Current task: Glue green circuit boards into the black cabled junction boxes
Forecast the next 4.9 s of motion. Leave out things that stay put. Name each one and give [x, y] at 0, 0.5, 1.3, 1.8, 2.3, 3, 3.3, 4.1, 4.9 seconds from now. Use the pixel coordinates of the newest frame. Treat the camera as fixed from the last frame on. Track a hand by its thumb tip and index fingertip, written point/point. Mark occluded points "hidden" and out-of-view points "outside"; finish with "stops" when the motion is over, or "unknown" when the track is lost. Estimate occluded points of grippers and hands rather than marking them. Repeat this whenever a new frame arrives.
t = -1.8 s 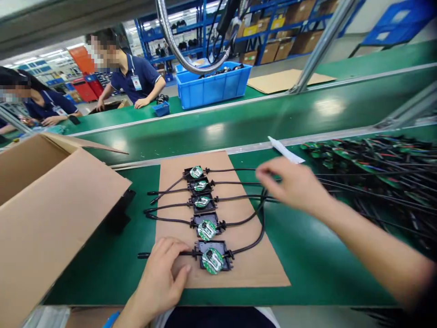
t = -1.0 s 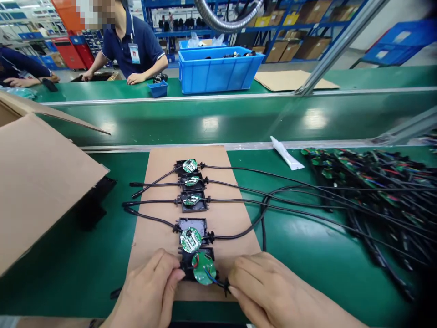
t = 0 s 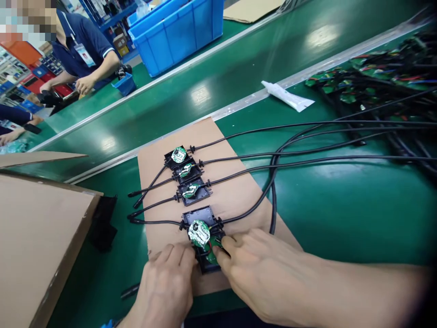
black cabled junction box with green circuit board: [210, 255] [209, 255] [211, 253] [222, 252] [221, 250] [221, 247] [219, 247] [217, 252] [217, 252]
black cabled junction box with green circuit board: [199, 230] [199, 230] [199, 230] [199, 230] [199, 230] [199, 230] [199, 230] [200, 223] [197, 219]
left hand: [187, 260]/[194, 258] [196, 260]/[193, 281] [187, 263]/[195, 262] [206, 278]/[222, 262] [208, 274]/[223, 262] [212, 277]/[228, 247] [215, 281]/[228, 254] [178, 233]/[184, 236] [176, 227]/[182, 229]
right hand: [232, 271]/[226, 265] [233, 273]/[224, 263] [231, 270]/[225, 266] [253, 266]/[247, 267] [244, 248]/[244, 259] [243, 246]/[232, 250] [241, 243]/[234, 250] [225, 221]/[231, 230] [215, 236]/[207, 227]

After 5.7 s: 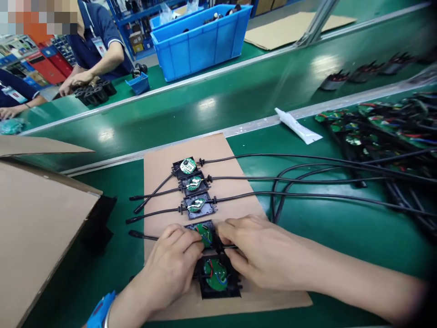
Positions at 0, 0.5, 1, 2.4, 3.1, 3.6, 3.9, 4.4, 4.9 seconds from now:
left hand: [198, 252]/[208, 249] [193, 252]/[212, 240] [195, 255]/[215, 231] [181, 208]/[185, 212] [180, 207]/[183, 215] [188, 212]/[200, 205] [192, 214]/[205, 214] [189, 220]/[211, 205] [191, 222]/[212, 203]
right hand: [235, 247]/[230, 247] [228, 233]/[226, 240] [224, 230]/[221, 233] [211, 206]/[208, 206] [210, 211]/[208, 210] [223, 211]/[214, 205] [221, 206]/[221, 210] [224, 202]/[223, 205] [219, 198]/[218, 200]

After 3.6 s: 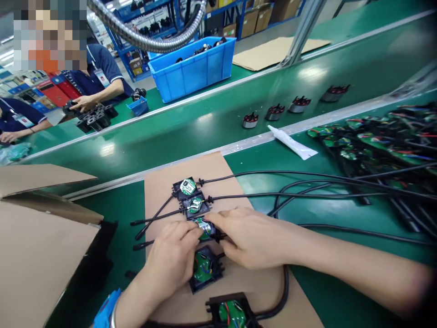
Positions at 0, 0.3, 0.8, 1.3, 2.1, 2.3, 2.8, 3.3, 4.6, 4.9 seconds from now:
left hand: [190, 240]/[202, 231] [194, 241]/[208, 241] [192, 248]/[213, 230] [193, 249]/[214, 228] [171, 214]/[176, 213] [176, 214]/[180, 215] [180, 211]/[185, 212] [185, 207]/[188, 210] [184, 220]/[194, 203] [180, 219]/[191, 207]
right hand: [225, 239]/[216, 231] [223, 233]/[223, 237] [226, 226]/[225, 229] [221, 222]/[219, 225] [216, 202]/[212, 205] [209, 203]/[210, 207] [204, 207]/[207, 209] [207, 205]/[208, 207] [209, 208]/[211, 206] [219, 222]/[208, 215]

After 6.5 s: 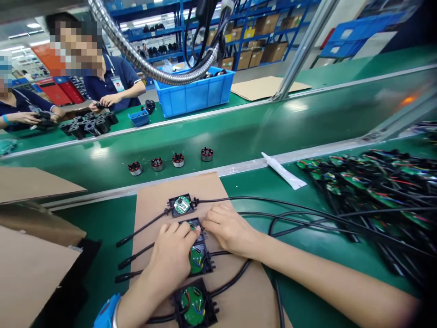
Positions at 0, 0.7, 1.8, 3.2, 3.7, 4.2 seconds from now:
left hand: [184, 242]/[200, 231] [158, 206]/[161, 209] [165, 208]/[168, 208] [176, 214]/[182, 215] [175, 216]/[186, 206] [174, 217]/[187, 203]
right hand: [209, 227]/[203, 229] [203, 199]/[199, 202] [189, 209]/[189, 214] [198, 210]/[196, 211] [197, 199]/[200, 209] [190, 201]/[197, 200]

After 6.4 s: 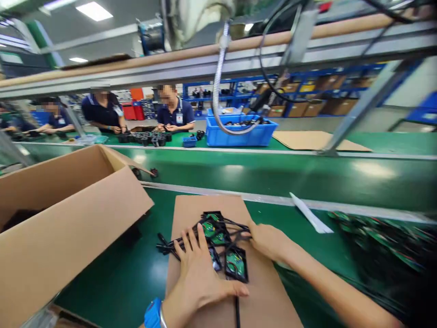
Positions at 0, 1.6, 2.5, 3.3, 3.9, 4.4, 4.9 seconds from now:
large open cardboard box: [68, 214] [68, 214] [22, 193] [50, 188] [58, 191] [53, 189] [53, 189]
empty black plastic housings: hidden hidden hidden hidden hidden [78, 233] [93, 217]
empty black plastic housings: hidden hidden hidden hidden hidden [93, 216] [111, 216]
left hand: [243, 299]/[200, 228] [195, 200]/[189, 180] [21, 245]/[26, 247] [55, 252]/[67, 234] [77, 255]/[73, 234] [85, 235]/[63, 228] [92, 219]/[91, 219]
right hand: [247, 236]/[250, 233] [184, 164]/[181, 159] [112, 185]/[118, 186] [127, 193]/[119, 191] [123, 209]/[119, 199] [93, 219]/[96, 214] [107, 218]/[109, 214]

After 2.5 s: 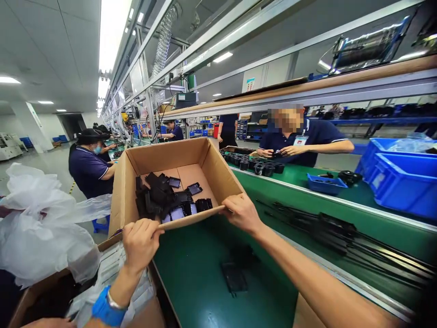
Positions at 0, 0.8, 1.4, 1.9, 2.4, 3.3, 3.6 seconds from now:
empty black plastic housings: hidden hidden hidden [181, 235] [193, 226] outside outside
empty black plastic housings: hidden hidden hidden [191, 224] [208, 236] outside outside
left hand: [160, 226]/[160, 228] [165, 240]/[174, 230] [174, 254]/[176, 232] [185, 241]/[173, 223] [192, 229]/[190, 227] outside outside
right hand: [222, 207]/[225, 210] [225, 219]/[216, 212] [217, 234]/[214, 220] [192, 228]/[193, 224] [205, 236]/[206, 233] outside outside

